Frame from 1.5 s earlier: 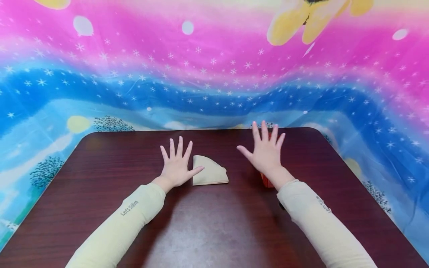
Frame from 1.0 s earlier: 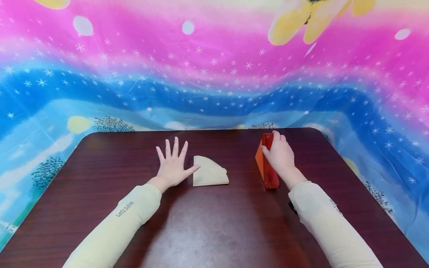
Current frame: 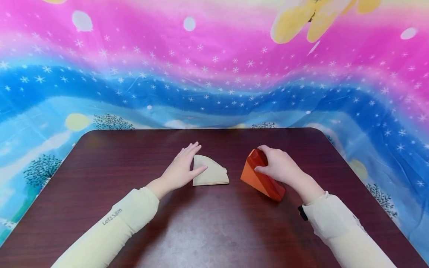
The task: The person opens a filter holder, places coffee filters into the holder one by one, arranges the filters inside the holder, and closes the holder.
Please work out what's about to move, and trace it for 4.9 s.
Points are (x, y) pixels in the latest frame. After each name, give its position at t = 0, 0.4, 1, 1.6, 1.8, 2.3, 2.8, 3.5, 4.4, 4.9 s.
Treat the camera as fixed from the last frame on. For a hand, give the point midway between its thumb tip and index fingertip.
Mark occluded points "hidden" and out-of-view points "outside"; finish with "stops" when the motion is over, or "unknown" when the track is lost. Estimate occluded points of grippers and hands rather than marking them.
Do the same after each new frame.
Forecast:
orange filter holder with amber lid: (261, 177) (248, 187) (222, 190) (211, 190) (211, 190) (204, 189) (195, 188) (184, 188) stops
left hand: (205, 156) (210, 164) (203, 179) (203, 183) (202, 184) (197, 185) (184, 188) (172, 186) stops
right hand: (259, 159) (245, 172) (217, 178) (201, 178) (201, 177) (205, 174) (212, 174) (218, 175) (229, 177) (235, 178)

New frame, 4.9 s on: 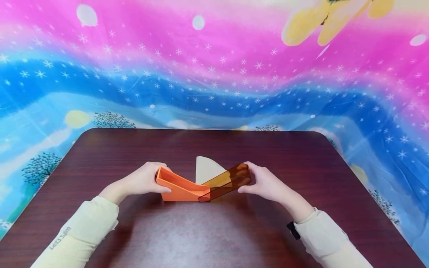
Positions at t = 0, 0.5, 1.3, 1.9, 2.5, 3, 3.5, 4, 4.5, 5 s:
brown paper coffee filter: (210, 170) (222, 168) (238, 164) (250, 159) (261, 147) (257, 133) (242, 129) (228, 138) (215, 149) (205, 161)
left hand: (174, 186) (174, 186) (176, 183) (172, 177) (172, 176) (176, 174) stops

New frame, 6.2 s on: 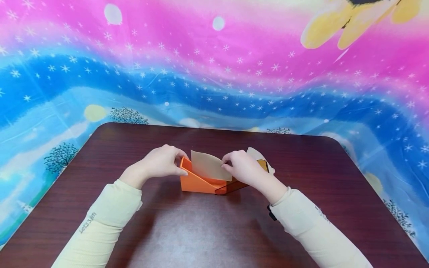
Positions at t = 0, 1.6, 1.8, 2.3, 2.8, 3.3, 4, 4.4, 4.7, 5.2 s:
brown paper coffee filter: (258, 159) (258, 159) (260, 159) (264, 158) (268, 155) (272, 149) (275, 148) (276, 145) (278, 140) (278, 137)
right hand: (223, 168) (264, 149) unknown

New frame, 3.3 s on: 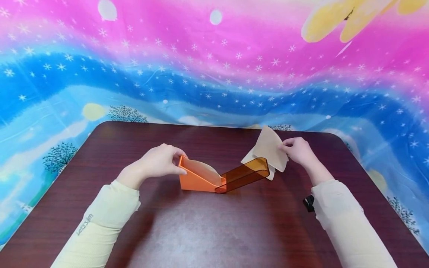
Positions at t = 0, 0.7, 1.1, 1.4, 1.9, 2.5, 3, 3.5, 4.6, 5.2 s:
brown paper coffee filter: (271, 148) (274, 147) (275, 144) (277, 140) (277, 137) (268, 133) (250, 135) (231, 145) (216, 157) (209, 166)
right hand: (282, 148) (284, 146) (286, 143) (288, 139) (291, 136) (284, 132) (265, 135) (245, 144) (228, 157) (220, 164)

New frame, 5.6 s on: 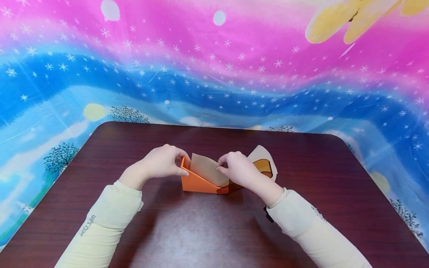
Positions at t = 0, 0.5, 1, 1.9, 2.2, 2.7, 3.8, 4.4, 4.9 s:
brown paper coffee filter: (262, 161) (262, 161) (262, 161) (262, 161) (264, 160) (267, 158) (282, 144) (290, 129) hidden
right hand: (218, 170) (214, 174) (213, 176) (271, 151) (276, 164) (280, 164) (288, 148) (291, 135) (283, 131)

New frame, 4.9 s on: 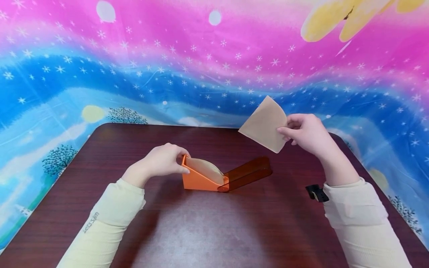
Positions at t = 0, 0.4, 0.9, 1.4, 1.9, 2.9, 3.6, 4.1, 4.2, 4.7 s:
brown paper coffee filter: (265, 125) (256, 127) (244, 136) (239, 140) (236, 142) (224, 155) (218, 162) (214, 167) (212, 168) (209, 169)
right hand: (280, 130) (271, 132) (260, 140) (254, 143) (251, 146) (239, 156) (230, 164) (224, 169) (223, 169) (219, 172)

